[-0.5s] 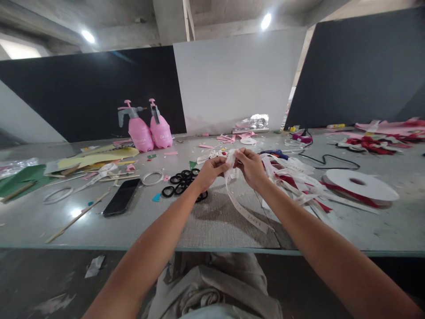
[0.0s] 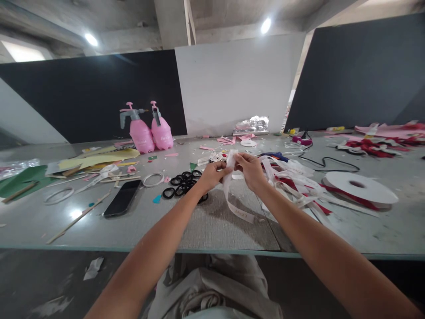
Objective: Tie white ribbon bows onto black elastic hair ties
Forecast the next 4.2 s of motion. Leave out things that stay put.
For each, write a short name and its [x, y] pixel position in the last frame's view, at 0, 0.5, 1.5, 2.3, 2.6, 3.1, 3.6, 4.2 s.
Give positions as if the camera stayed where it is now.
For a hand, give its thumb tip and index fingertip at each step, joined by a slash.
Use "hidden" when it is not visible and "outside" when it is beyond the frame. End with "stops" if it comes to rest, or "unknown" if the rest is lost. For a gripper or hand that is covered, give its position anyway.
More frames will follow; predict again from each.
white printed ribbon: [228, 175] [227, 171] [222, 167] [225, 166] [226, 161] [222, 166] stops
left hand: [233, 168]/[229, 172] [232, 167]/[229, 169] [225, 164]/[222, 169] [225, 162]/[221, 173] [210, 150]/[212, 162] [207, 152]/[212, 160] [218, 156]/[217, 158] [221, 156]/[219, 163]
right hand: [235, 155]/[234, 160] [234, 155]/[238, 158] [224, 168]/[226, 173] [238, 155]/[237, 166] [246, 151]/[238, 155] [236, 154]/[237, 162] [229, 161]/[229, 159] [226, 163]/[226, 166]

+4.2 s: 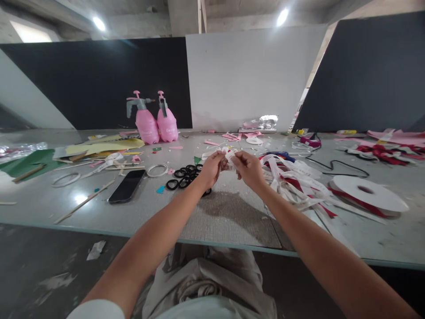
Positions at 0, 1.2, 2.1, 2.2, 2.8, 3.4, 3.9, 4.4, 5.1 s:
left hand: [227, 150]/[225, 157] [232, 160]/[228, 155] [222, 157]/[227, 159] [222, 158]/[228, 160] [229, 158]/[229, 158] [220, 151]/[218, 154] [222, 154]/[219, 154] [219, 153]/[217, 155] [223, 152]/[220, 155]
right hand: [232, 158]/[232, 161] [230, 162]/[230, 166] [236, 157]/[236, 159] [236, 157]/[236, 159] [235, 156]/[235, 159] [235, 158]/[236, 153] [230, 162]/[229, 161] [233, 156]/[236, 159] [236, 155]/[233, 158]

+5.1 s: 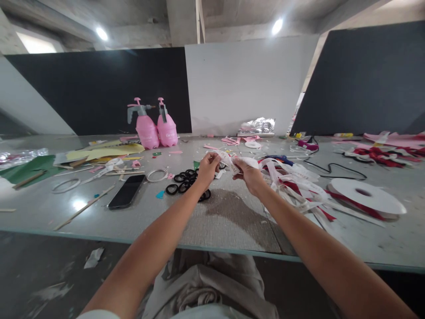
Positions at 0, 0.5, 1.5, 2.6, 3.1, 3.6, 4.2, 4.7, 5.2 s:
left hand: [222, 156]/[219, 160] [228, 162]/[224, 169] [230, 161]/[228, 166] [222, 160]/[221, 158] [223, 157]/[221, 162] [225, 157]/[223, 161] [226, 158]/[224, 163] [226, 159]/[226, 161] [231, 164]/[224, 172]
right hand: [234, 159]/[231, 163] [228, 164]/[227, 166] [234, 159]/[236, 167] [229, 165]/[231, 167] [230, 163]/[232, 165] [229, 163]/[228, 168] [227, 166]/[228, 168] [227, 171]/[226, 167] [234, 160]/[232, 161]

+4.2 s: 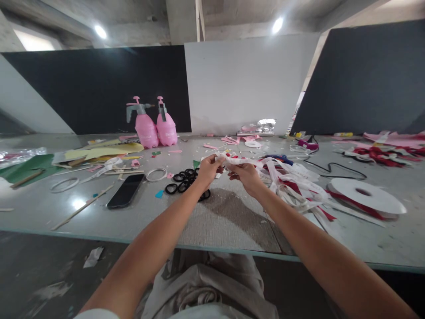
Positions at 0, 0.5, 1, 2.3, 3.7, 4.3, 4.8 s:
left hand: [227, 157]/[224, 162] [226, 158]/[226, 160] [231, 164]/[224, 171] [227, 158]/[222, 160] [223, 161]/[225, 160] [223, 161]/[223, 161] [228, 166]/[226, 161]
right hand: [227, 165]/[228, 168] [227, 170]/[226, 166] [234, 159]/[232, 160] [238, 156]/[239, 165] [231, 163]/[234, 167] [232, 169]/[230, 171] [233, 162]/[234, 172]

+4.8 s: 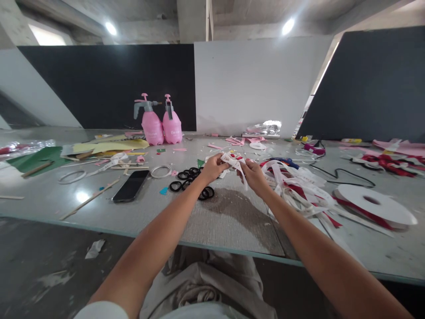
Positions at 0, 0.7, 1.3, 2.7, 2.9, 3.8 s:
white printed ribbon: [233, 163] [232, 160] [232, 163] [232, 163] [232, 163] [242, 165]
left hand: [233, 166]/[231, 161] [230, 163]/[227, 154] [227, 162]/[231, 157] [233, 159]/[230, 163] [234, 159]/[231, 163] [242, 169]/[247, 162]
right hand: [238, 162]/[239, 173] [237, 162]/[240, 169] [235, 163]/[235, 168] [238, 162]/[237, 161] [237, 163]/[235, 162] [244, 159]/[247, 148]

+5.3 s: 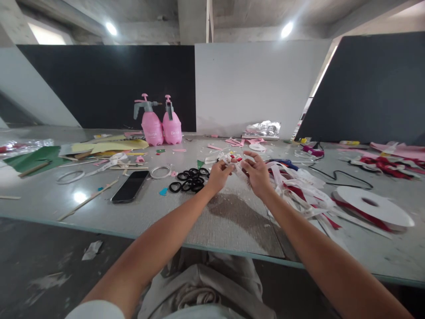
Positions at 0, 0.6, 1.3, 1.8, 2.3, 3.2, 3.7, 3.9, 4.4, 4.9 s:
white printed ribbon: [238, 167] [236, 167] [235, 167] [229, 166] [224, 163] [246, 169] [238, 197] [233, 196] [233, 196] [237, 198]
left hand: [236, 165]/[237, 163] [243, 166]/[240, 169] [237, 164]/[235, 165] [231, 160]/[229, 159] [228, 154]/[231, 160] [243, 178]/[243, 157] [231, 202]/[227, 180] [236, 203]/[216, 172] [219, 200]/[215, 173] [234, 211]/[228, 180]
right hand: [241, 162]/[244, 154] [241, 160]/[242, 158] [243, 166]/[244, 159] [236, 167]/[234, 162] [227, 175]/[225, 161] [255, 179]/[256, 148] [242, 204]/[245, 174] [242, 204]/[238, 178] [253, 204]/[251, 174] [246, 202]/[241, 184]

